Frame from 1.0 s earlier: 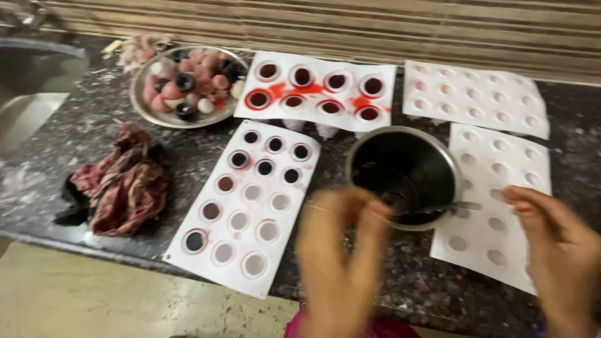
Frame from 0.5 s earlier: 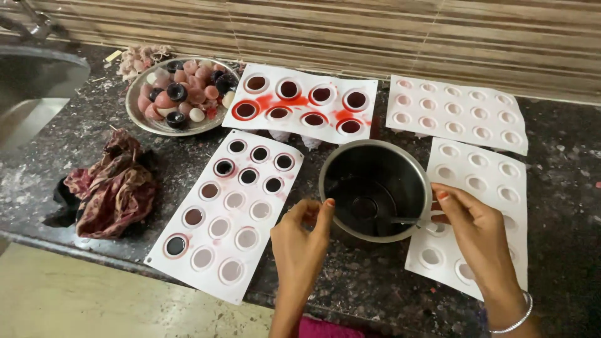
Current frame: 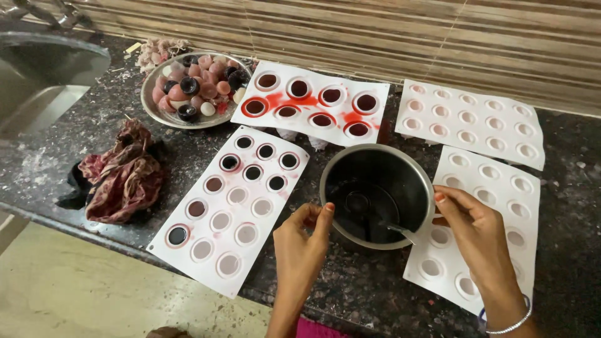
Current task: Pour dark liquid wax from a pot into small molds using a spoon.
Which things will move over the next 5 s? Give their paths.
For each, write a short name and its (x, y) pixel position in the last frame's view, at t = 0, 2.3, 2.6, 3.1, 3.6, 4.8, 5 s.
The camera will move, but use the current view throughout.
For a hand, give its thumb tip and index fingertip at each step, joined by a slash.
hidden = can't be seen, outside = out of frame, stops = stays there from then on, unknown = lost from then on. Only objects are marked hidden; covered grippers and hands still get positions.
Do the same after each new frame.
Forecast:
steel pot: (376, 197) (376, 197) (376, 197) (376, 197) (376, 197) (376, 197) (394, 196)
pink patterned cloth: (117, 176) hidden (302, 297) (311, 295) (340, 295) (377, 280) (383, 285)
right hand: (440, 198)/(432, 188) (495, 199)/(482, 194) (476, 215)/(465, 205) (491, 228)/(478, 220) (482, 222)/(469, 214) (463, 211)/(455, 192) (486, 218)/(477, 201)

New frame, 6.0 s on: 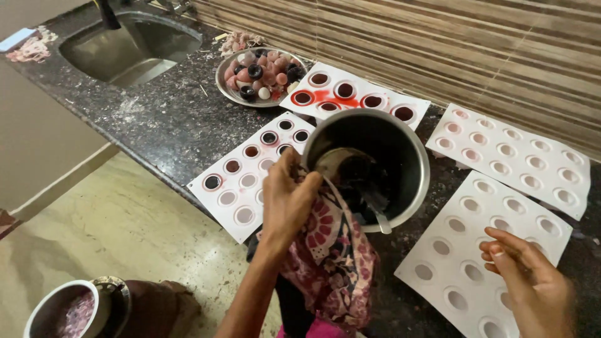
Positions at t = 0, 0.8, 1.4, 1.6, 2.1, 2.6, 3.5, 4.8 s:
steel pot: (365, 170) (162, 124) (172, 114) (173, 117) (172, 119) (167, 115) (173, 119) (170, 121)
pink patterned cloth: (329, 258) (142, 192) (138, 159) (137, 158) (128, 159) (124, 156) (133, 162) (138, 169)
small steel ladle spoon: (373, 205) (373, 205) (174, 138) (181, 129) (172, 118) (170, 101) (203, 105) (261, 144)
left hand: (314, 174)/(305, 170) (111, 135)/(102, 125) (131, 121)/(116, 113) (132, 120)/(117, 111) (131, 121)/(115, 106) (127, 117)/(109, 105) (134, 120)/(120, 107) (128, 124)/(114, 115)
right hand: (494, 246)/(489, 235) (318, 196)/(319, 177) (195, 168)/(208, 174) (209, 151)/(218, 153) (199, 115)/(205, 107) (203, 99)/(206, 90) (235, 76)/(239, 72) (283, 132)/(288, 127)

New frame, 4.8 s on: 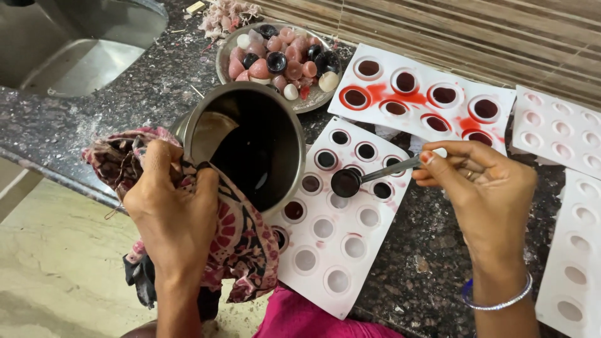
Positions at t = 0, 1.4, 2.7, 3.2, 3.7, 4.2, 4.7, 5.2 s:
steel pot: (242, 150) (242, 151) (258, 157) (260, 166) (258, 160) (260, 160) (263, 157) (243, 155)
pink patterned cloth: (230, 230) (230, 232) (241, 234) (239, 238) (239, 232) (242, 229) (242, 229) (227, 231)
small steel ladle spoon: (387, 170) (371, 215) (413, 171) (284, 162) (300, 162) (307, 154) (367, 147) (402, 173)
left hand: (199, 168)/(179, 159) (201, 169)/(179, 159) (223, 176)/(199, 164) (227, 184)/(206, 171) (226, 179)/(206, 166) (227, 177)/(210, 163) (230, 173)/(208, 160) (203, 174)/(181, 159)
right hand: (429, 155)/(429, 145) (404, 259)/(405, 249) (470, 200)/(466, 193) (317, 193)/(310, 176) (332, 164)/(328, 151) (342, 157)/(342, 141) (422, 136)/(418, 126) (451, 166)/(447, 156)

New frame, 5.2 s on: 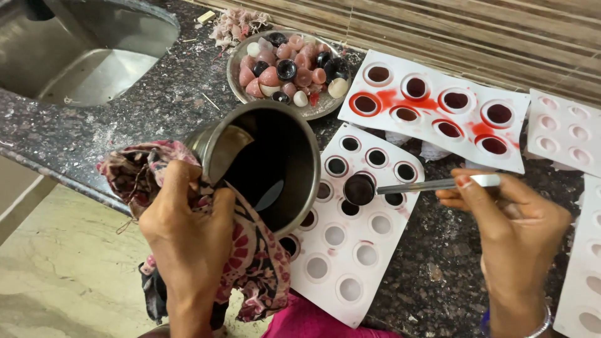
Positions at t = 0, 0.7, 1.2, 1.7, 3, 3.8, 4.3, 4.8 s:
steel pot: (258, 168) (239, 176) (243, 194) (249, 219) (274, 232) (275, 242) (274, 249) (275, 243)
pink patterned cloth: (242, 244) (229, 258) (231, 273) (243, 300) (270, 313) (271, 318) (271, 326) (272, 326)
small steel ladle spoon: (418, 186) (395, 199) (388, 209) (390, 221) (393, 222) (306, 234) (315, 216) (365, 202)
left hand: (219, 187)/(198, 173) (197, 199)/(173, 187) (201, 215)/(176, 207) (208, 239)/(184, 236) (233, 253)/(212, 252) (234, 260)/(211, 252) (234, 267)/(210, 255) (237, 262)/(212, 256)
right hand: (468, 179)/(464, 168) (429, 205)/(428, 190) (416, 218)/(419, 202) (418, 233)/(418, 219) (425, 243)/(423, 237) (328, 232)/(323, 217) (344, 199)/(335, 188) (408, 167)/(399, 159)

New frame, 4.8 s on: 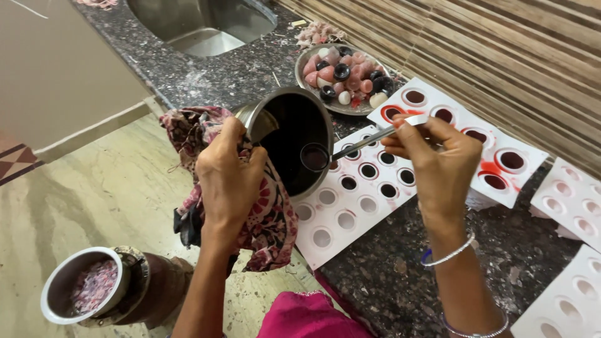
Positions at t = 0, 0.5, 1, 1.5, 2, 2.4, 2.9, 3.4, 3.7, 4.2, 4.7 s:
steel pot: (287, 144) (287, 141) (283, 144) (281, 146) (278, 146) (278, 146) (277, 148) (277, 147) (275, 147) (275, 146) (275, 139)
pink patterned cloth: (263, 199) (263, 197) (261, 198) (259, 201) (258, 202) (259, 202) (257, 204) (257, 204) (256, 205) (250, 201) (249, 188)
small steel ladle spoon: (362, 143) (408, 160) (396, 167) (389, 170) (387, 172) (384, 174) (381, 177) (377, 180) (378, 181) (365, 131) (291, 138)
left hand: (258, 146)/(246, 128) (254, 143)/(241, 133) (248, 146)/(236, 137) (246, 148)/(233, 138) (241, 148)/(229, 140) (242, 147)/(229, 139) (243, 149)/(231, 142) (243, 149)/(230, 143) (243, 149)/(229, 140) (245, 147)/(229, 133) (249, 140)/(239, 116)
right hand: (401, 121)/(398, 117) (445, 145)/(444, 140) (422, 160)/(422, 153) (410, 167)/(413, 158) (406, 176)/(409, 165) (401, 183)/(405, 172) (394, 191)/(397, 179) (386, 202)/(387, 193) (389, 201)/(390, 193) (410, 133)/(409, 124) (305, 142)/(306, 132)

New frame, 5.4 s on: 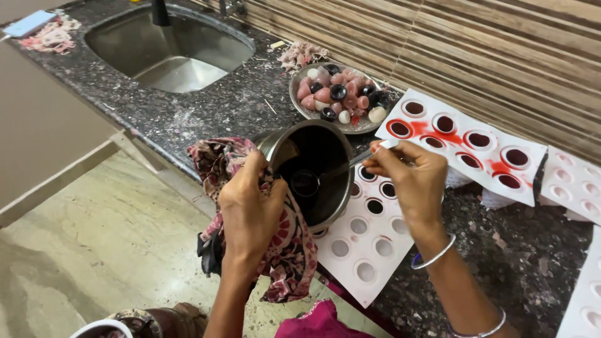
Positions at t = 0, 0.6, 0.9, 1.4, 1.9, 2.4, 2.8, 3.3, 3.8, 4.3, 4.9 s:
steel pot: (307, 175) (311, 178) (316, 181) (319, 183) (322, 190) (324, 194) (324, 196) (326, 199) (328, 200) (339, 205) (355, 209)
pink patterned cloth: (284, 230) (289, 233) (294, 239) (299, 245) (305, 253) (310, 257) (309, 260) (311, 261) (313, 263) (325, 267) (337, 272)
small steel ladle spoon: (345, 166) (384, 167) (414, 174) (455, 201) (457, 206) (451, 216) (448, 224) (436, 240) (428, 252) (455, 221) (370, 217)
left hand: (280, 180)/(268, 162) (283, 181)/(272, 165) (286, 184)/(275, 170) (284, 188)/(271, 180) (285, 198)/(274, 190) (288, 202)/(276, 196) (287, 204)/(277, 200) (290, 207)/(279, 200) (292, 209)/(280, 202) (308, 211)/(297, 200) (323, 217)/(311, 202)
right hand: (378, 148)/(373, 147) (424, 142)/(420, 142) (461, 148)/(454, 145) (498, 182)/(492, 180) (487, 193)/(485, 189) (474, 213)/(474, 203) (470, 233)/(469, 224) (453, 276)/(454, 272) (441, 305)/(439, 296) (507, 242)/(504, 235) (387, 227)/(386, 213)

